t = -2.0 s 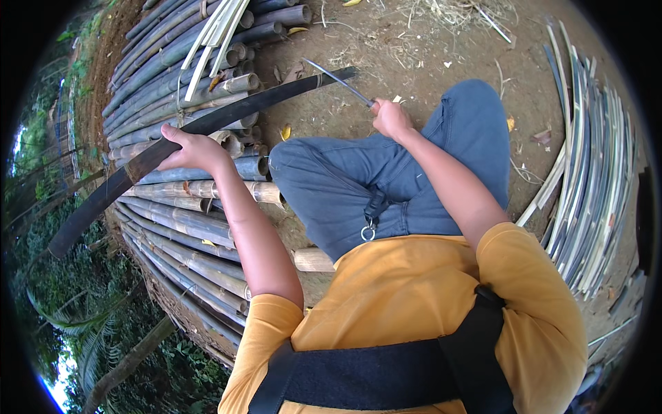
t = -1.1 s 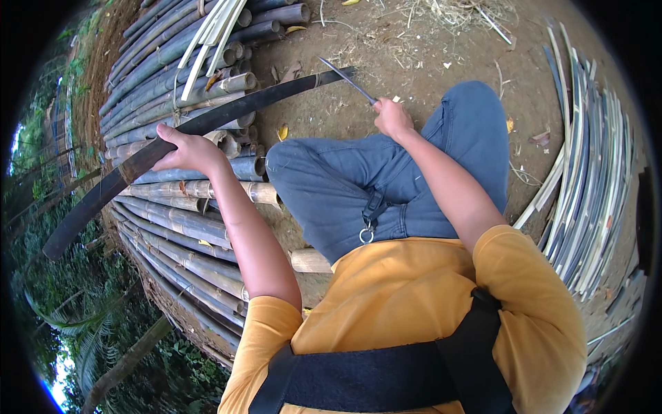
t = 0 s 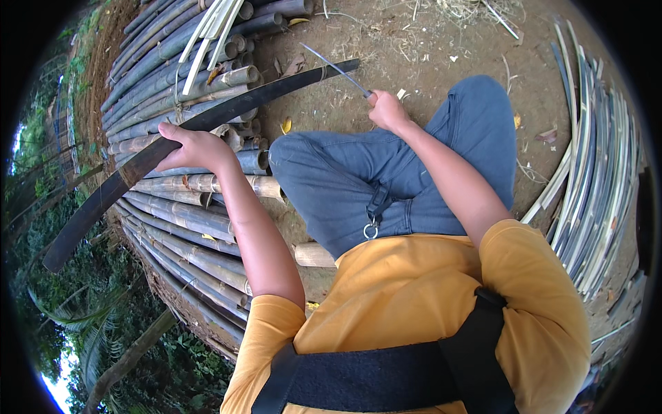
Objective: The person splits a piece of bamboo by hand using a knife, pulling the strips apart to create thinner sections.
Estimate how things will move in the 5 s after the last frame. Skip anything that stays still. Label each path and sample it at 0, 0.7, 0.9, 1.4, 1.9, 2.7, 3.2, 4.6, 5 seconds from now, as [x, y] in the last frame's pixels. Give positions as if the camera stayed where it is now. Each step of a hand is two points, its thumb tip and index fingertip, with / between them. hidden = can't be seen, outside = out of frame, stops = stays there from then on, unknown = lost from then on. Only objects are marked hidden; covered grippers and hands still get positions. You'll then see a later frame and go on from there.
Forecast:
long bamboo slat: [210, 118] [208, 120] [207, 124] [207, 126] [209, 119] [217, 127] [214, 124] [223, 135] [225, 138]
long-bladed knife: [340, 71] [364, 72] [350, 74] [334, 74] [331, 71] [348, 72] [360, 72] stops
left hand: [163, 125]/[150, 163] [162, 128]/[148, 162] [163, 128]/[149, 163] [164, 132]/[151, 166] [158, 126]/[147, 163] [166, 140]/[161, 172] [164, 134]/[156, 166] [173, 153]/[177, 174] [175, 156]/[179, 176]
right hand: [371, 102]/[374, 102] [383, 98]/[386, 100] [378, 98]/[381, 100] [364, 100]/[367, 101] [363, 97]/[365, 98] [366, 98]/[369, 100] [379, 94]/[382, 97] stops

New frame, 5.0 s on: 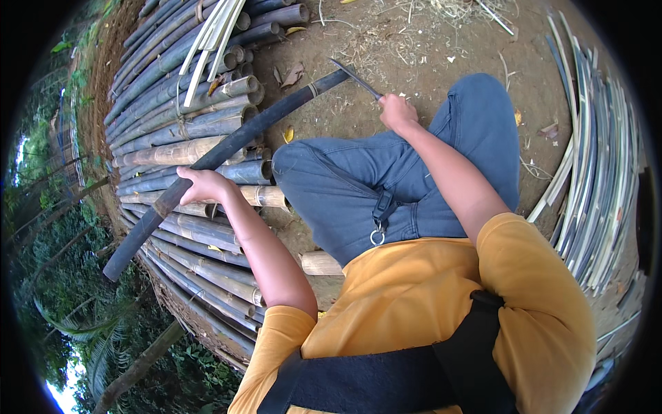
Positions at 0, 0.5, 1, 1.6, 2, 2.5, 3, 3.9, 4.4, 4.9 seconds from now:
long-bladed knife: [359, 80] [332, 90] [343, 84] [339, 91] [356, 82] [353, 84] [355, 85] [357, 82] [357, 84] [333, 95]
left hand: [178, 166]/[183, 186] [182, 181]/[183, 185] [182, 180]/[189, 179] [185, 171]/[177, 180] [186, 170]/[177, 180] [185, 170]/[178, 179] [185, 171]/[175, 181] [188, 171]/[178, 181] [188, 173]/[180, 181] [193, 171]/[183, 179]
right hand: [383, 100]/[388, 101] [371, 108]/[374, 108] [375, 105]/[379, 104] [372, 110]/[378, 112] [383, 102]/[387, 104] [381, 105]/[387, 107] [381, 106]/[385, 108] [384, 106]/[391, 108] [384, 105]/[389, 107] [372, 112]/[376, 111]

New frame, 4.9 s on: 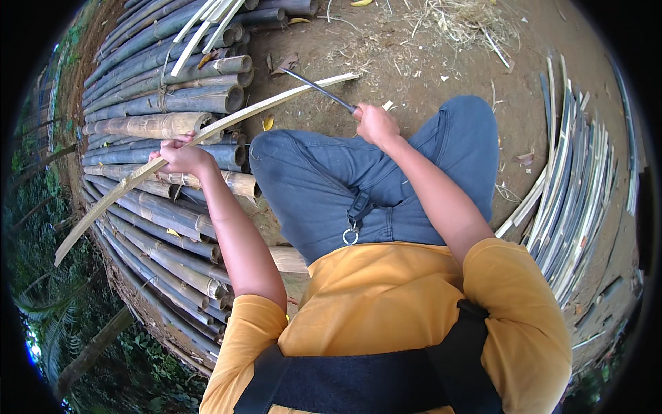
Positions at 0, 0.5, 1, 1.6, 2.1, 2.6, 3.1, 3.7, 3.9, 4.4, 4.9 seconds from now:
long-bladed knife: [324, 91] [338, 82] [349, 85] [361, 78] [354, 79] [347, 78] [360, 75] [352, 78] [332, 80] [337, 84] [348, 80]
left hand: [169, 143]/[156, 150] [171, 129]/[157, 137] [170, 126]/[162, 134] [169, 125]/[158, 134] [171, 130]/[161, 138] [169, 131]/[163, 139] [167, 131]/[161, 138] [172, 130]/[163, 142] stops
right hand: [359, 114]/[363, 114] [367, 108]/[371, 109] [373, 107]/[378, 109] [382, 104]/[386, 106] [379, 106]/[383, 107] [373, 109]/[377, 109] [379, 104]/[383, 107] [374, 107]/[378, 108] [360, 110]/[363, 109] [366, 108]/[370, 109] [372, 106]/[375, 107]

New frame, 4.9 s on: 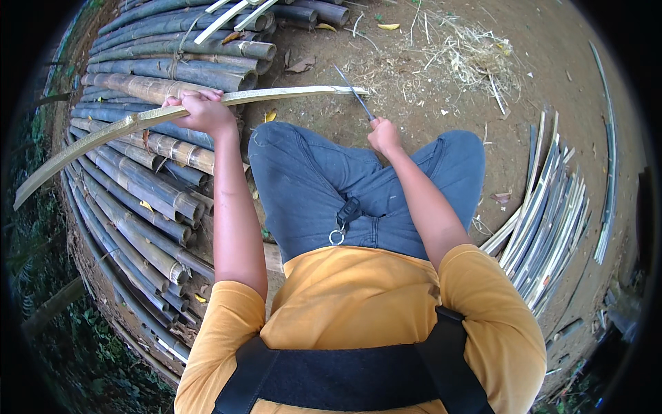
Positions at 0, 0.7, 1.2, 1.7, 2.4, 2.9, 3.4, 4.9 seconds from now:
long bamboo slat: [230, 98] [228, 104] [225, 107] [220, 109] [224, 106] [238, 102] [241, 104] [234, 101]
long-bladed knife: [356, 94] [359, 96] [364, 96] [368, 97] [371, 83] [330, 95] [327, 95] [341, 92]
left hand: [190, 94]/[177, 100] [189, 99]/[178, 107] [182, 105]/[173, 114] [182, 109]/[171, 115] [187, 104]/[175, 112] [193, 95]/[186, 103] [196, 97]/[188, 107] [195, 98]/[182, 104]
right hand: [372, 123]/[374, 124] [377, 124]/[380, 126] [380, 123]/[382, 126] [383, 124]/[387, 128] [383, 117]/[386, 121] [362, 133]/[366, 132] [355, 132]/[357, 132] [367, 127]/[368, 127]

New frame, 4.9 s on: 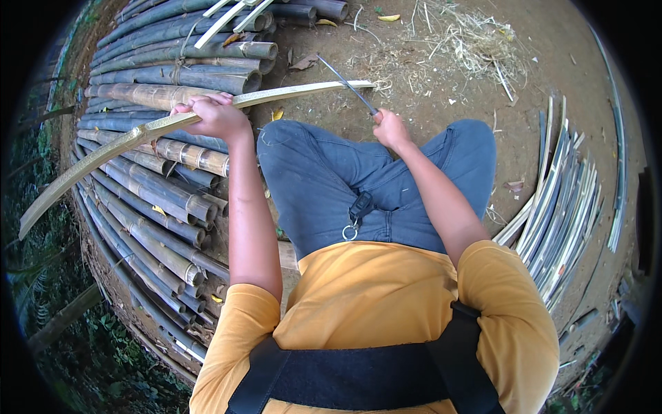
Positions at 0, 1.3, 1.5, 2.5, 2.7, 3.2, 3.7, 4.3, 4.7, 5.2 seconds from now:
long bamboo slat: [240, 100] [252, 93] [251, 94] [250, 92] [239, 99] [244, 101] [254, 88] [248, 89] [245, 92] [241, 95]
long-bladed knife: [349, 86] [335, 88] [324, 88] [336, 87] [308, 88] [358, 86] stops
left hand: [200, 100]/[187, 107] [213, 86]/[196, 92] [211, 90]/[193, 96] [208, 88]/[191, 93] [191, 99]/[182, 107] [207, 99]/[189, 105] [213, 81]/[195, 87] [207, 86]/[186, 92] [205, 86]/[187, 94] [196, 90]/[182, 97]
right hand: [376, 120]/[378, 120] [368, 124]/[371, 125] [360, 123]/[364, 125] [363, 125]/[365, 126] [341, 127]/[346, 128] [371, 116]/[374, 119] [374, 119]/[376, 121] stops

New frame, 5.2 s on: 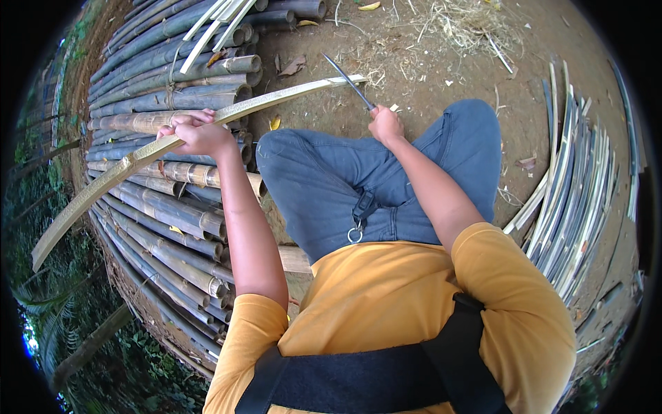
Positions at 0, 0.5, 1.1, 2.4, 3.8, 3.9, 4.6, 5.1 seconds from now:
long bamboo slat: [224, 115] [225, 111] [223, 110] [220, 115] [217, 114] [218, 117] [220, 123] [199, 115]
long-bladed knife: [351, 83] [369, 85] [364, 82] [346, 80] [370, 79] [360, 83] [376, 79] [373, 77]
left hand: [181, 119]/[169, 128] [184, 116]/[169, 125] [178, 114]/[165, 120] [174, 121]/[160, 128] [175, 124]/[164, 130] [176, 127]/[165, 133] [184, 130]/[173, 139] [194, 106]/[176, 100]
right hand: [373, 112]/[376, 113] [379, 110]/[381, 111] [374, 110]/[376, 111] [367, 111]/[371, 111] [387, 105]/[390, 107] [382, 110]/[386, 112] [390, 102]/[393, 107] [389, 103]/[391, 107]

